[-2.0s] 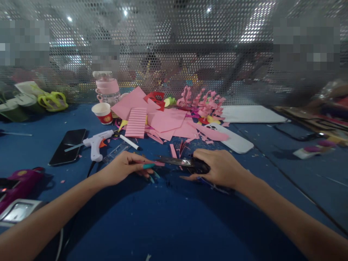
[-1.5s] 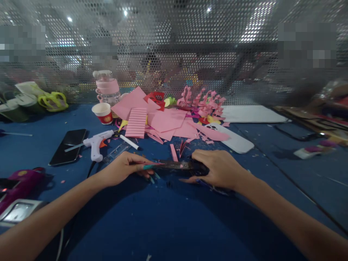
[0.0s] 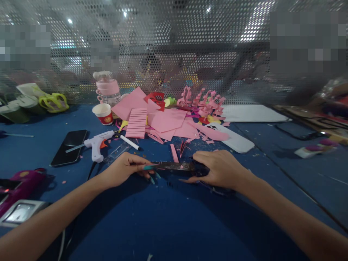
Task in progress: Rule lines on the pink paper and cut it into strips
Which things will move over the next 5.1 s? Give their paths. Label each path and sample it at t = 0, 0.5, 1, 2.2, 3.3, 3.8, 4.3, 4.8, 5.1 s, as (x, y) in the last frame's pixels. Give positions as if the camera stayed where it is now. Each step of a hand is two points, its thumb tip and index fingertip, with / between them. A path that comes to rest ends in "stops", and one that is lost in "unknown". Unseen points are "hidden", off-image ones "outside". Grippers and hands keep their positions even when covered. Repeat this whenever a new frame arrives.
large blue-handled scissors: (188, 167) (189, 165) (187, 164) (203, 143) (190, 155) (183, 166) (191, 153) (190, 155) (190, 156)
short pink paper strip: (153, 165) (157, 165) (157, 162) (167, 158) (172, 165) (170, 172) (159, 160) (153, 156) (152, 157)
left hand: (150, 169)/(155, 169) (152, 167)/(156, 168) (150, 167)/(157, 162) (158, 164)/(167, 161) (167, 172)/(172, 169) (164, 183)/(168, 165) (161, 173)/(158, 166) (155, 172)/(157, 153) (155, 172)/(156, 146)
right hand: (185, 181)/(199, 169) (185, 178)/(200, 167) (186, 175)/(195, 163) (190, 148)/(191, 161) (175, 172)/(185, 169) (169, 179)/(177, 172) (183, 160)/(180, 167) (176, 166)/(183, 166) (179, 162)/(184, 165)

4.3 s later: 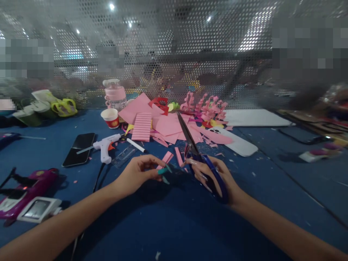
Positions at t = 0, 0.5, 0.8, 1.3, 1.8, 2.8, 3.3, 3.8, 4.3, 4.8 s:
large blue-handled scissors: (197, 154) (196, 156) (195, 157) (195, 155) (190, 155) (193, 156) (209, 161) (207, 162) (207, 143) (208, 141)
short pink paper strip: (166, 160) (160, 157) (159, 158) (150, 145) (147, 148) (154, 154) (173, 175) (174, 170) (166, 159) (168, 166)
left hand: (168, 173)/(165, 167) (162, 172)/(164, 155) (163, 172)/(162, 148) (151, 158)/(155, 140) (144, 148)/(156, 142) (162, 162)/(166, 160) (181, 183)/(180, 187) (178, 179)/(179, 178) (169, 166)/(169, 165) (156, 168)/(164, 161)
right hand: (189, 160)/(186, 168) (183, 166)/(188, 167) (185, 162)/(190, 166) (194, 163)/(194, 164) (192, 165)/(192, 164) (193, 164)/(196, 164) (185, 177)/(196, 170) (185, 176)/(198, 169) (198, 151)/(207, 153) (210, 144)/(213, 143)

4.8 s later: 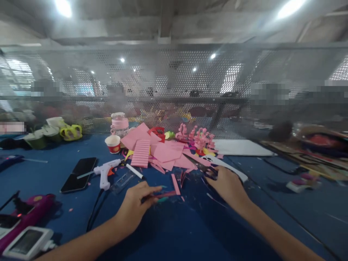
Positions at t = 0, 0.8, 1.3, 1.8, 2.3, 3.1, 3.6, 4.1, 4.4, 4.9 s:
short pink paper strip: (167, 194) (178, 172) (182, 162) hidden hidden hidden hidden hidden hidden hidden
left hand: (157, 195)/(164, 188) (147, 159)/(152, 159) (173, 160)/(174, 167) (179, 171)/(181, 173) (182, 172)/(182, 172) (179, 170)/(181, 173) (179, 172)/(183, 172) (176, 157)/(175, 163) (177, 158)/(172, 166) (182, 161)/(175, 169)
right hand: (207, 173)/(210, 172) (203, 175)/(205, 178) (192, 170)/(199, 172) (184, 177)/(182, 164) (189, 175)/(179, 165) (188, 172)/(182, 165) (191, 173)/(181, 168) (186, 171)/(187, 155) (185, 172)/(182, 158) (185, 176)/(184, 159)

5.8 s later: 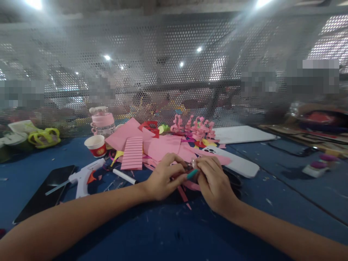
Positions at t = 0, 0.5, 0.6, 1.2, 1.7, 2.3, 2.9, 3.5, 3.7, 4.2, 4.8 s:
long pink paper strip: (191, 174) (191, 162) (192, 162) (188, 156) (190, 158) (207, 165) (198, 171) (195, 170) (194, 164) (180, 176) (178, 181)
left hand: (189, 174)/(186, 179) (179, 160)/(181, 165) (180, 160)/(181, 166) (165, 151)/(166, 157) (166, 145)/(165, 159) (192, 184)/(185, 188) (188, 175)/(183, 182) (186, 173)/(184, 177) (178, 164)/(169, 153) (148, 148)/(138, 138) (145, 141)/(135, 137)
right hand: (199, 167)/(192, 172) (201, 155)/(203, 171) (204, 155)/(205, 170) (209, 149)/(204, 163) (215, 148)/(212, 159) (201, 162)/(200, 170) (191, 180)/(188, 190) (194, 175)/(189, 182) (198, 166)/(196, 175) (193, 165)/(198, 181) (190, 168)/(196, 186)

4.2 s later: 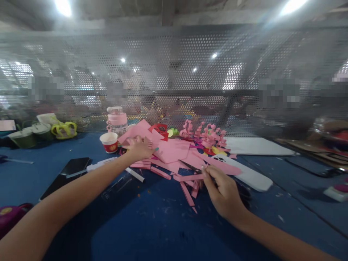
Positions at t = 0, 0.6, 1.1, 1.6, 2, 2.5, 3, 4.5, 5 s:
long pink paper strip: (189, 178) (187, 182) (185, 185) (185, 187) (189, 175) (202, 175) (197, 157) (207, 167) (196, 164)
ruled pink paper: (141, 157) (143, 156) (147, 156) (146, 157) (143, 153) (149, 150) stops
large plain pink sheet: (136, 134) (141, 133) (148, 134) (148, 134) (145, 133) stops
left hand: (157, 148)/(148, 138) (155, 141)/(146, 137) (162, 156)/(158, 149) (163, 157)/(162, 152) (162, 155)/(164, 146) (196, 188)/(197, 173) (190, 168)/(192, 149) (197, 210)/(229, 185) (185, 155)/(182, 154)
right hand: (203, 168)/(207, 185) (200, 171)/(204, 188) (197, 172)/(200, 190) (196, 176)/(200, 190) (205, 168)/(206, 180) (215, 164)/(212, 175) (216, 165)/(215, 153) (209, 159)/(203, 169) (206, 160)/(211, 167)

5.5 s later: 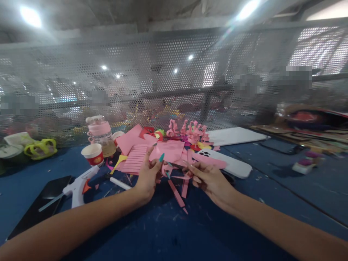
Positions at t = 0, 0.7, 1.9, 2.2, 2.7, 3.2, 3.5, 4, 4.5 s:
long pink paper strip: (175, 172) (179, 163) (194, 177) (194, 177) (192, 175) (187, 173) (187, 174) (183, 174) (178, 163)
left hand: (167, 157)/(158, 147) (184, 173)/(170, 155) (186, 179)/(184, 177) (186, 177)/(183, 173) (187, 178)/(187, 178) (186, 174)/(180, 172) (189, 176)/(179, 181) (190, 179)/(185, 186) (177, 161)/(171, 173)
right hand: (188, 166)/(189, 170) (183, 176)/(180, 179) (182, 171)/(184, 180) (181, 172)/(183, 176) (182, 171)/(188, 175) (184, 167)/(188, 170) (181, 173)/(188, 171) (180, 173)/(186, 172) (194, 167)/(193, 160)

